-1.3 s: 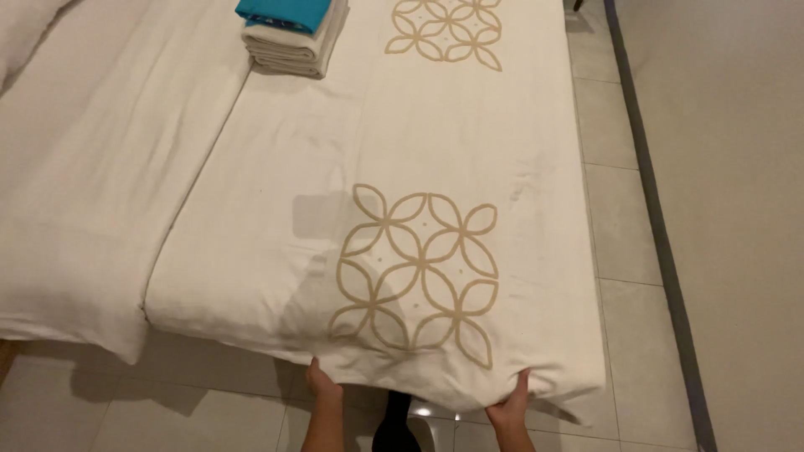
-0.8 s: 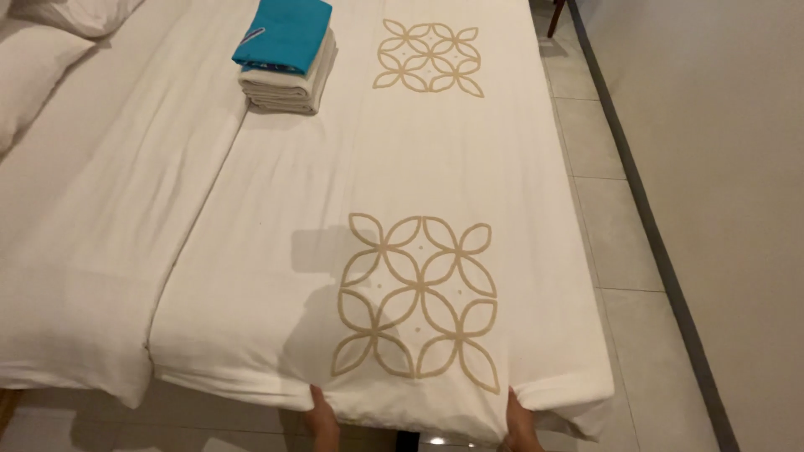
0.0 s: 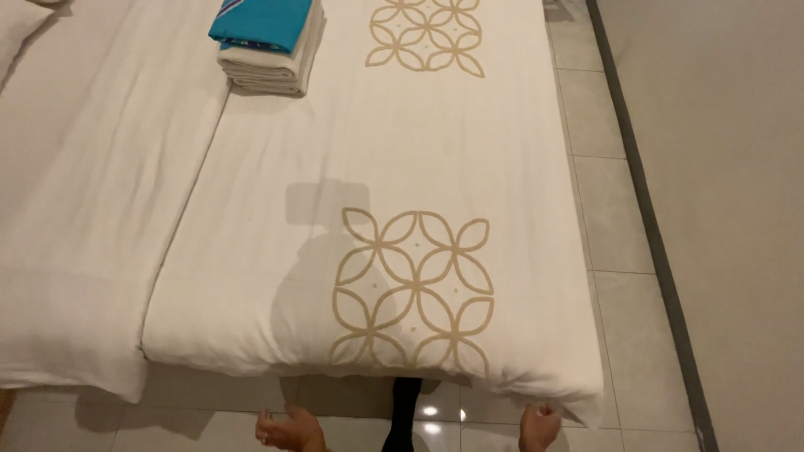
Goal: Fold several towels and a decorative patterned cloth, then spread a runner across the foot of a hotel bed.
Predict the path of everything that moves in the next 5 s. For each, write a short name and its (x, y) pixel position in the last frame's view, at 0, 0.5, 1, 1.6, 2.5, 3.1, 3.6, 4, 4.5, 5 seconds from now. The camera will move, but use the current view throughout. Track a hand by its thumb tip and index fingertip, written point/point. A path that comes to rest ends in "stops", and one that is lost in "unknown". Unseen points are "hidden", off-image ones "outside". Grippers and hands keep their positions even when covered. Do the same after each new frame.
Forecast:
left hand: (291, 396)/(271, 406) (328, 332)/(315, 341) (397, 303)/(378, 290) (522, 323)/(487, 316) (545, 199)/(536, 208) (543, 66)/(535, 72) (525, 2)/(521, 9) outside outside outside
right hand: (529, 400)/(544, 405) (493, 329)/(502, 340) (505, 338)/(505, 353) (631, 311)/(625, 317) (643, 180)/(635, 186) (628, 53)/(621, 61) outside outside outside outside

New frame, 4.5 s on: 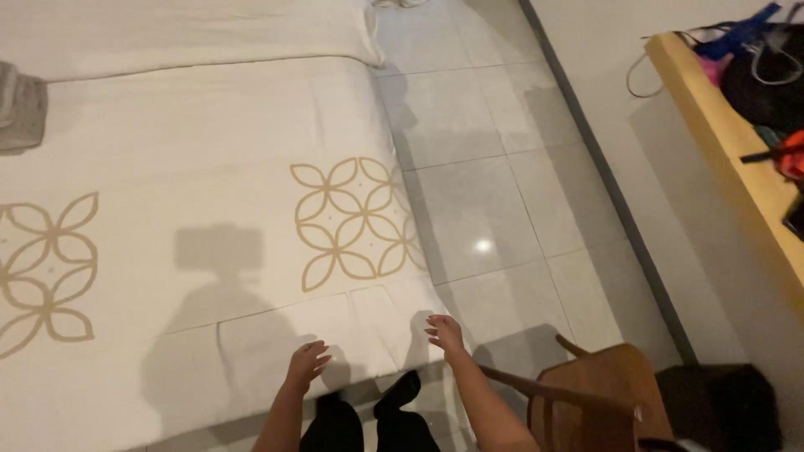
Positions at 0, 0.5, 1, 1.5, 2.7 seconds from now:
cream bed runner with gold floral patterns: (94, 257) (94, 257) (147, 194) (68, 212) (71, 207)
left hand: (319, 340)/(321, 341) (350, 311)/(353, 313) (426, 235)/(400, 204) (325, 211)/(321, 209) (400, 221)/(392, 211)
right hand: (433, 317)/(429, 318) (432, 280)/(429, 282) (416, 229)/(406, 214) (404, 222)/(407, 224) (398, 193)/(389, 200)

